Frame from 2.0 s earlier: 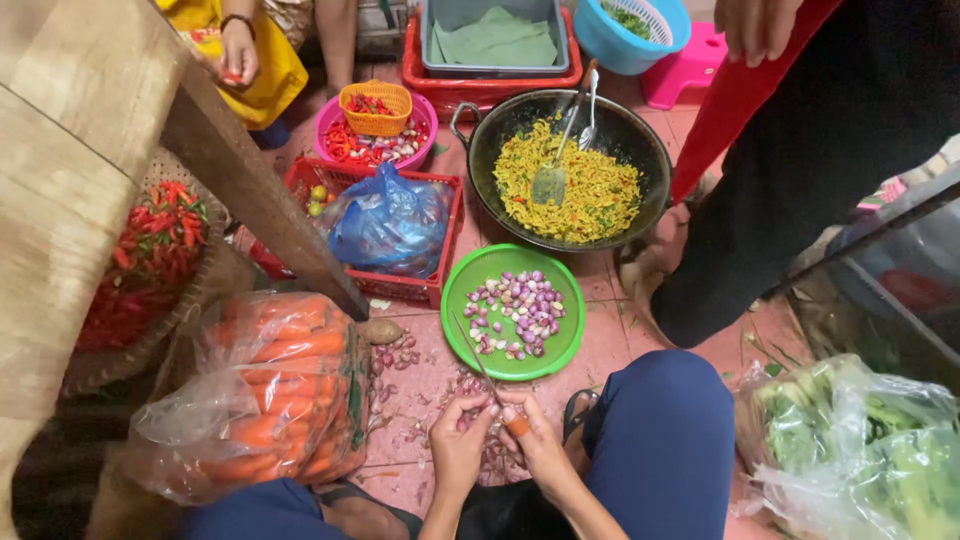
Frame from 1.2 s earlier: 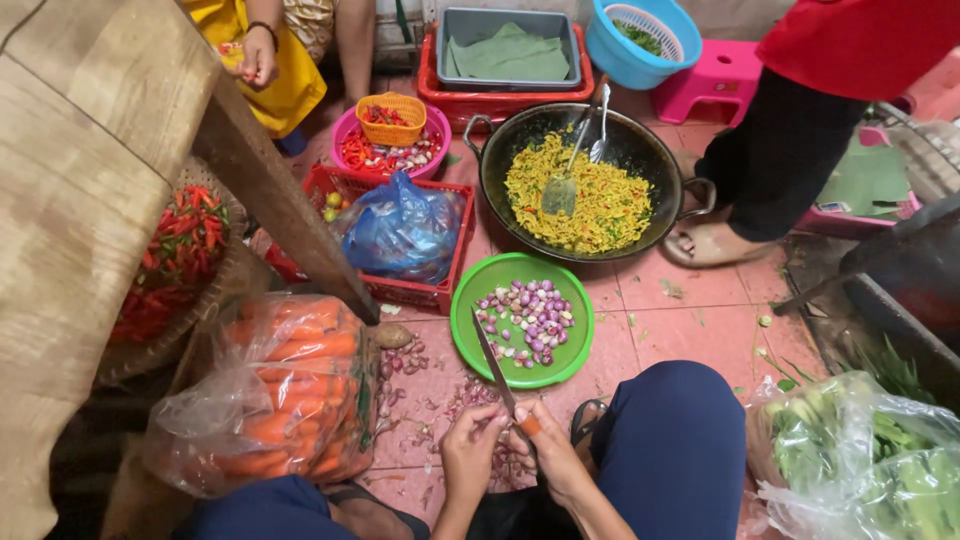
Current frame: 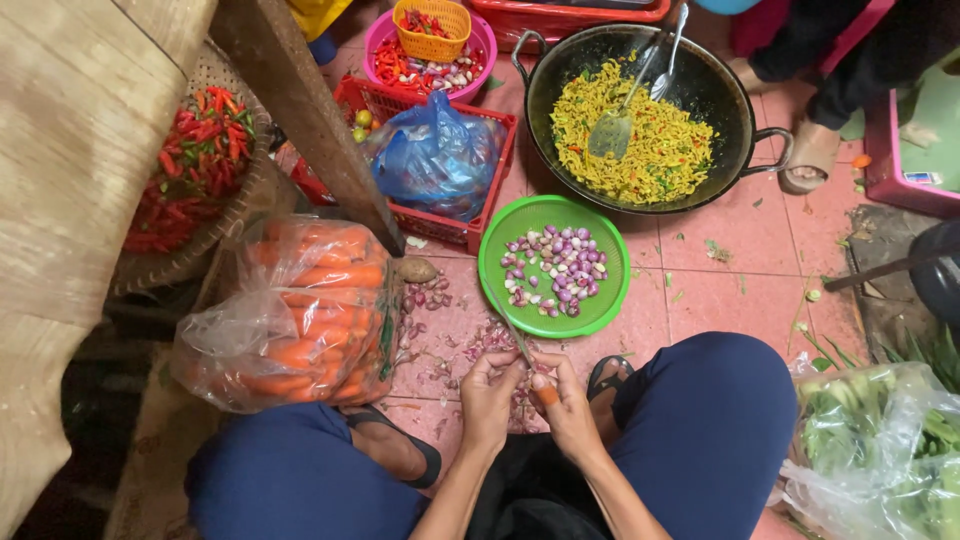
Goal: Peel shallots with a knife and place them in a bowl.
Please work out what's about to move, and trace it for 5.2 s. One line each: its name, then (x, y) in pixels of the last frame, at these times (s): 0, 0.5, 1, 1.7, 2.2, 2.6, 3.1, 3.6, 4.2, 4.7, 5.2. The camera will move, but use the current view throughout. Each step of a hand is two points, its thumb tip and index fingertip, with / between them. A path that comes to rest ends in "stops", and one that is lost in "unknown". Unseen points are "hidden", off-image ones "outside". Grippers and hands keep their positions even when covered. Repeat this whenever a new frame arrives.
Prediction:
kitchen knife with black handle: (521, 342) (537, 335) (541, 334) (490, 352) (485, 351) (493, 354) (495, 355) (501, 338) (490, 348) (491, 348) (501, 341)
small purple shallot: (523, 368) (532, 366) (525, 356) (494, 373) (491, 372) (494, 368) (494, 366) (495, 365) (494, 370) (497, 369) (502, 366)
left hand: (521, 362)/(520, 358) (531, 366)/(525, 358) (508, 353)/(523, 348) (484, 368)/(489, 351) (488, 369)/(487, 354) (490, 369)/(487, 354) (493, 367)/(488, 357) (494, 366)/(489, 354) (496, 368)/(491, 356) (496, 367)/(500, 350) (499, 373)/(495, 363)
right hand: (535, 379)/(531, 361) (553, 364)/(542, 367) (558, 358)/(545, 363) (513, 386)/(519, 365) (505, 383)/(503, 358) (508, 379)/(500, 358) (510, 376)/(501, 360) (520, 369)/(502, 363) (509, 374)/(503, 358) (513, 378)/(513, 341) (523, 371)/(511, 364)

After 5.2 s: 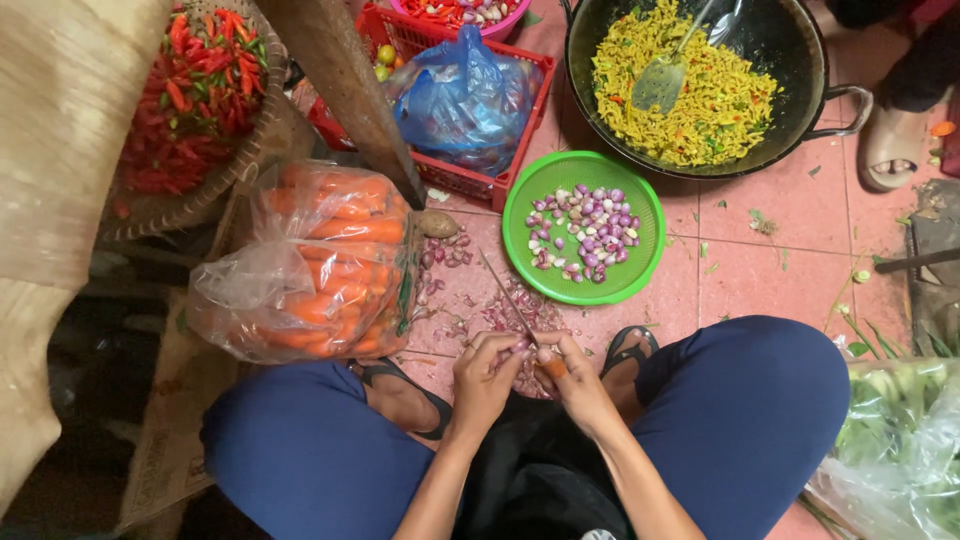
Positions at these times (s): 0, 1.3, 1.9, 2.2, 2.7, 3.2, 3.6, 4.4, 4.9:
kitchen knife with black handle: (522, 320) (558, 325) (530, 325) (502, 337) (500, 324) (496, 326) (498, 331) (512, 337) (499, 327)
small purple shallot: (522, 347) (510, 335) (513, 338) (505, 347) (502, 345) (501, 347) (498, 345) (505, 340) (510, 339)
left hand: (518, 353)/(515, 343) (499, 341)/(505, 325) (507, 347)/(511, 328) (504, 343)/(508, 327) (503, 344)/(503, 329) (503, 343)/(501, 334) (501, 343)/(501, 331) (506, 345)/(504, 332) (508, 344)/(509, 327)
right hand: (543, 353)/(531, 344) (541, 360)/(542, 350) (550, 357)/(539, 324) (530, 370)/(529, 331) (525, 357)/(522, 338) (522, 358)/(523, 333) (522, 364)/(518, 332) (532, 354)/(519, 339) (526, 361)/(521, 327)

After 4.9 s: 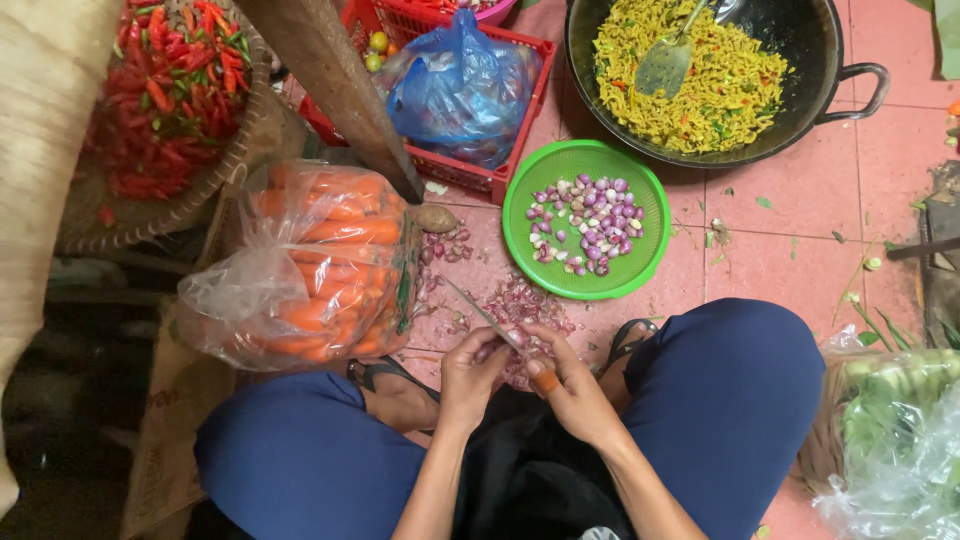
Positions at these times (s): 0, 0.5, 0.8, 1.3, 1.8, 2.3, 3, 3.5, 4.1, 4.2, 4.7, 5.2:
kitchen knife with black handle: (499, 330) (515, 319) (514, 320) (534, 311) (524, 316) (554, 307) (572, 308) (591, 308) (579, 300) (581, 297) (569, 313) (569, 322)
small purple shallot: (511, 341) (512, 341) (514, 341) (511, 338) (512, 336) (512, 333) (525, 292) hidden hidden hidden hidden hidden
left hand: (509, 346)/(511, 328) (514, 348)/(512, 333) (515, 348)/(514, 333) (512, 346)/(511, 327) (511, 344)/(512, 325) (506, 340)/(510, 319) (512, 296)/(516, 283) (537, 343)/(575, 311) (484, 349)/(501, 336) (475, 346)/(490, 335) (454, 338)/(467, 332) (544, 368)/(562, 360)
right hand: (528, 366)/(523, 330) (545, 350)/(526, 345) (541, 351)/(523, 346) (556, 343)/(537, 339) (548, 351)/(521, 339) (570, 333)/(544, 323) (586, 339)/(560, 321) (598, 334)/(577, 324) (591, 335)/(569, 319) (593, 334)/(571, 319) (555, 348)/(552, 349) (553, 358)/(554, 376)

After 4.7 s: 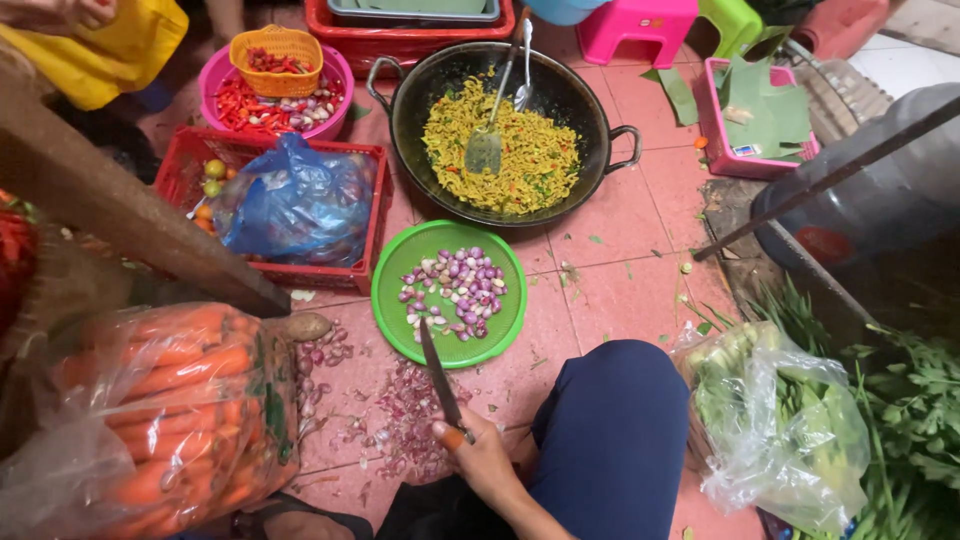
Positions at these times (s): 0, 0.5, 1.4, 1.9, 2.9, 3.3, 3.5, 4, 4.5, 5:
kitchen knife with black handle: (442, 387) (444, 396) (440, 405) (414, 415) (405, 427) (380, 422) (381, 422) (402, 404) (414, 402) (390, 416)
left hand: (308, 464)/(322, 452) (324, 516)/(347, 496) (391, 440)/(389, 410) (380, 434)/(389, 412) (384, 436)/(378, 418) (393, 441)/(389, 429) (397, 441)/(394, 434) (400, 441)/(398, 425) (399, 439)/(400, 413) (384, 437)/(386, 422)
right hand: (436, 427)/(435, 428) (436, 438)/(442, 455) (430, 447)/(427, 425) (436, 439)/(421, 416) (418, 448)/(413, 409) (415, 459)/(405, 426) (416, 458)/(408, 428) (431, 435)/(415, 436) (436, 423)/(423, 430) (418, 452)/(411, 417)

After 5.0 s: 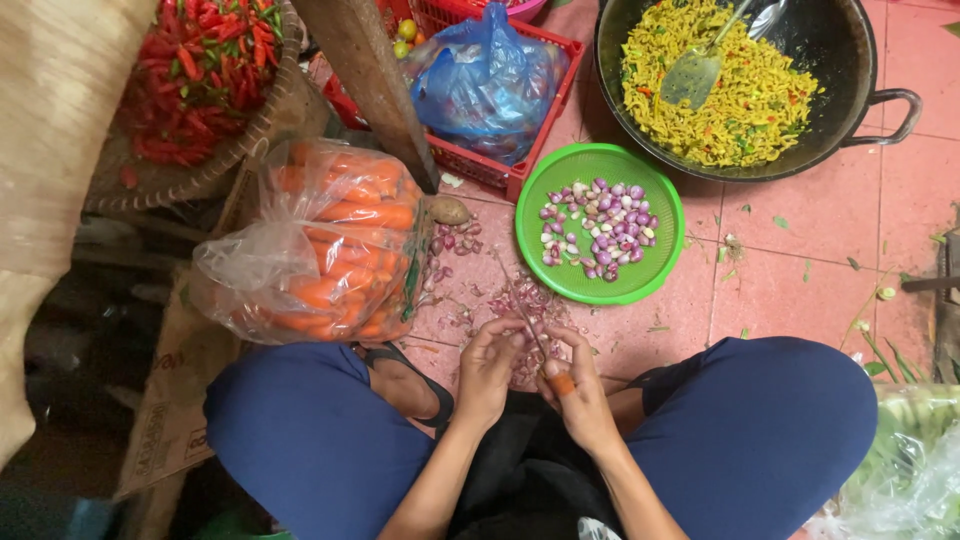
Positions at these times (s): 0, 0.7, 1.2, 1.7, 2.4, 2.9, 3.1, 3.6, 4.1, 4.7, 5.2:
kitchen knife with black handle: (530, 322) (558, 312) (519, 320) (535, 318) (562, 316) (578, 314) (560, 318) (515, 332) (509, 337) (520, 326) (513, 334)
small purple shallot: (523, 336) (524, 330) (525, 341) (533, 347) (514, 333) (522, 336) (519, 332) (516, 344) (512, 352) (525, 345) (518, 349)
left hand: (517, 339)/(521, 327) (517, 337)/(515, 320) (522, 345)/(515, 328) (527, 354)/(523, 343) (499, 330)/(511, 316) (514, 338)/(520, 327) (515, 338)/(515, 321) (513, 342)/(518, 322) stops
right hand: (549, 364)/(546, 331) (576, 342)/(553, 329) (544, 363)/(547, 320) (558, 354)/(542, 346) (580, 343)/(569, 347) (594, 334)/(583, 341) (578, 343)/(569, 351) (542, 371)/(551, 323) (542, 373)/(545, 340) (546, 364)/(552, 318) (542, 371)/(552, 327)

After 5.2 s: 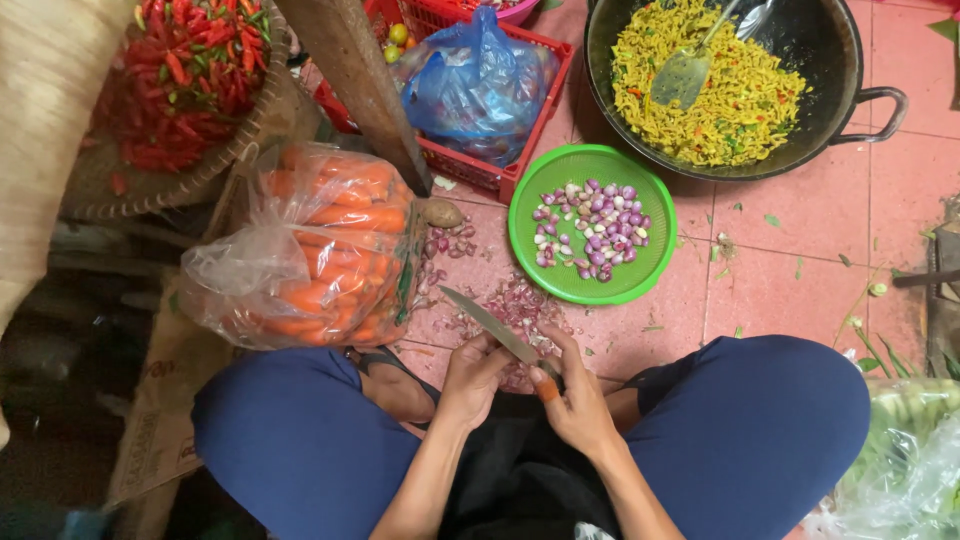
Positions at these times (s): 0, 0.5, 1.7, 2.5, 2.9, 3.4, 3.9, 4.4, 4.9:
kitchen knife with black handle: (506, 336) (510, 329) (516, 320) (555, 312) (526, 319) (527, 316) (533, 316) stops
small purple shallot: (511, 351) (516, 346) (517, 343) (519, 332) (517, 334) (516, 337) (521, 340) (518, 339) (514, 335)
right hand: (535, 372)/(545, 329) (533, 368)/(527, 343) (541, 364)/(526, 346) (569, 335)/(556, 348) (543, 354)/(528, 342) (549, 351)/(529, 353) (553, 347)/(541, 356) (549, 348)/(534, 356) (554, 344)/(537, 349)

